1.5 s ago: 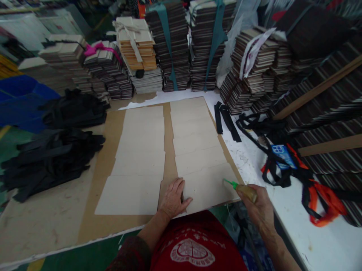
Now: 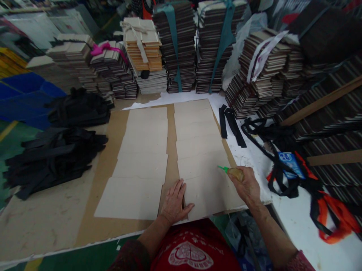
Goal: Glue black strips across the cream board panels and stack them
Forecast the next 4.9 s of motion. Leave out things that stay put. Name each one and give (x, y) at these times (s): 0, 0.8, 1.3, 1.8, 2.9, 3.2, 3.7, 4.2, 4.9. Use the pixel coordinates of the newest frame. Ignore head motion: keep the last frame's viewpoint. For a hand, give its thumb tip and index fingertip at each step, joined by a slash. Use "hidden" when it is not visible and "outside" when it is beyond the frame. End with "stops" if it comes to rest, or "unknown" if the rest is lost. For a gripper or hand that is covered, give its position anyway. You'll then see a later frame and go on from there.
glue bottle with green nozzle: (235, 173) (233, 170) (233, 170) (203, 177) (208, 166) (201, 155) (194, 151) (194, 150) (225, 146)
left hand: (192, 204)/(186, 184) (191, 204)/(186, 185) (191, 204)/(186, 185) (192, 206)/(187, 185) (185, 190)/(183, 178) (183, 167)/(185, 159) stops
right hand: (231, 174)/(236, 169) (229, 170)/(233, 166) (228, 170)/(234, 165) (200, 179)/(202, 174) (204, 167)/(210, 161) (197, 157)/(201, 151) (193, 152)/(193, 147) (193, 151)/(195, 146) (221, 147)/(225, 143)

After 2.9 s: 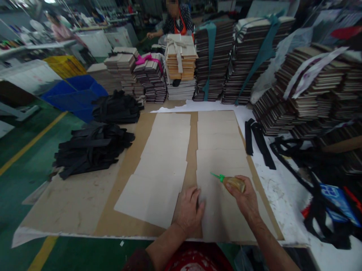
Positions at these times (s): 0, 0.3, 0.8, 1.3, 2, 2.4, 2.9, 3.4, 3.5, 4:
glue bottle with green nozzle: (233, 183) (225, 169) (218, 163) (218, 162) (253, 164) (255, 163) (256, 160) (253, 149) (250, 147) (245, 141)
left hand: (204, 203)/(202, 190) (202, 177)/(206, 169) (203, 176)/(205, 168) (201, 176)/(204, 168) (200, 176)/(205, 168) (201, 175)/(204, 168) (201, 175)/(205, 168) (202, 158)/(204, 154) (203, 156)/(204, 151) (201, 156)/(204, 150)
right hand: (228, 183)/(235, 178) (222, 171)/(226, 165) (217, 164)/(218, 159) (217, 163)/(220, 158) (248, 164)/(254, 161) (250, 164)/(254, 160) (251, 159)/(258, 156) (248, 148)/(256, 145) (246, 147)/(252, 144) (242, 141)/(245, 138)

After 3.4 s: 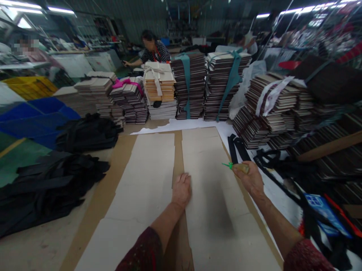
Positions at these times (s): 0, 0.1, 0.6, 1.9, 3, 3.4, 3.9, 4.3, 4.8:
glue bottle with green nozzle: (240, 168) (237, 166) (230, 159) (214, 157) (201, 163) (204, 159) (224, 143) (226, 144) (222, 143)
left hand: (190, 184)/(192, 178) (191, 180)/(192, 175) (189, 180)/(191, 173) (187, 180)/(192, 174) (188, 181)/(191, 173) (187, 180)/(190, 174) (183, 165)/(187, 157) stops
right hand: (235, 168)/(241, 164) (232, 166)/(238, 162) (228, 160)/(231, 156) (210, 159)/(216, 154) (199, 164)/(201, 160) (202, 161)/(205, 156) (220, 144)/(226, 140) (222, 144)/(227, 141) (220, 144)/(223, 140)

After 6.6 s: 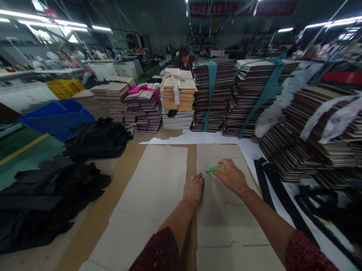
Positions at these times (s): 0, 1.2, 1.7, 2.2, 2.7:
glue bottle with green nozzle: (218, 169) (216, 152) (215, 148) (218, 146) (244, 149)
right hand: (217, 171)/(219, 165) (214, 154)/(217, 148) (213, 150)/(215, 146) (215, 147)/(220, 143) (240, 150)/(245, 146)

